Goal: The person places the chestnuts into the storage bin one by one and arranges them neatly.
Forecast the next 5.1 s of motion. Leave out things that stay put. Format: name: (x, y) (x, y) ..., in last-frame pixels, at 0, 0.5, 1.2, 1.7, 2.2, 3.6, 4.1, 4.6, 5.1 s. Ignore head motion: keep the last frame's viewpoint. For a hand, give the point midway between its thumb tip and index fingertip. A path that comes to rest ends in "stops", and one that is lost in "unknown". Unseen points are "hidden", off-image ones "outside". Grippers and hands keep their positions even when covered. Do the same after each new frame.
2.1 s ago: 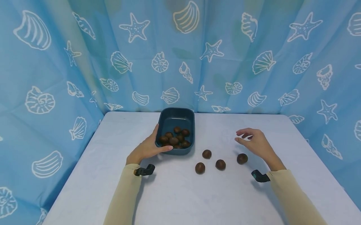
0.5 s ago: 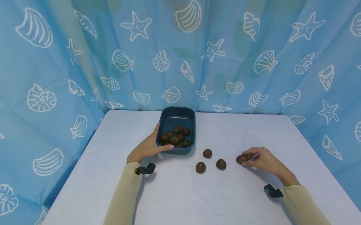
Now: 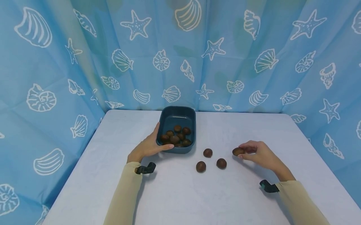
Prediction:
brown chestnut: (238, 152) (225, 138) (199, 122) (186, 119) (179, 120) (174, 128) (170, 127) stops
right hand: (238, 151) (226, 136) (201, 122) (188, 119) (181, 120) (176, 125) (184, 118) (204, 125) (213, 136)

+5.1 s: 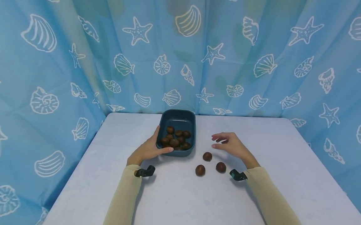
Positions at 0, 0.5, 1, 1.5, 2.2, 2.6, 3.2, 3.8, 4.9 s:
brown chestnut: (207, 156) (207, 156) (207, 156) (208, 155) (207, 154) (207, 153) (209, 146) (211, 134) (195, 117)
right hand: (213, 139) (211, 149) (210, 154) (209, 155) (208, 155) (209, 153) (210, 146) (212, 134) (197, 119)

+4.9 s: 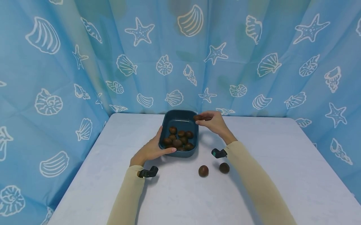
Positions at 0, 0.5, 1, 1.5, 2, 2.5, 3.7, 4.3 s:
brown chestnut: (198, 117) (189, 119) (185, 120) (184, 124) stops
right hand: (200, 119) (191, 119) (187, 121) (186, 124) (185, 126) (185, 127) (216, 129) (230, 152)

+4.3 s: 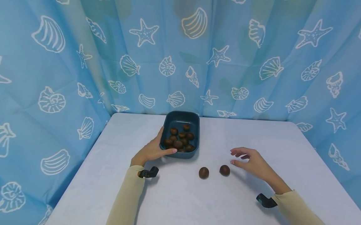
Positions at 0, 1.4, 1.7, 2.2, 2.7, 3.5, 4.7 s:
brown chestnut: (225, 170) (224, 170) (223, 169) (222, 152) (216, 134) (204, 122) (190, 124)
right hand: (231, 154) (224, 169) (224, 167) (223, 153) (217, 134) (206, 122) (191, 125)

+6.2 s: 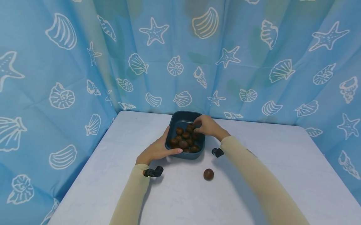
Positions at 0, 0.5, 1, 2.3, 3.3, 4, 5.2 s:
brown chestnut: (209, 174) (209, 174) (209, 174) (209, 174) (209, 174) (209, 175) (220, 153)
right hand: (196, 127) (208, 126) (220, 136) (219, 157) (211, 172) (211, 175) (222, 153)

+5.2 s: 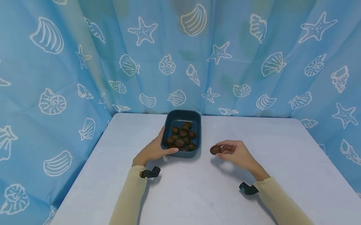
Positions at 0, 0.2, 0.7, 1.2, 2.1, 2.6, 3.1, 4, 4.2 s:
brown chestnut: (215, 150) (218, 141) (215, 128) (208, 122) (197, 123) (196, 124) (194, 126) stops
right hand: (218, 150) (220, 141) (217, 128) (210, 123) (198, 122) (196, 124) stops

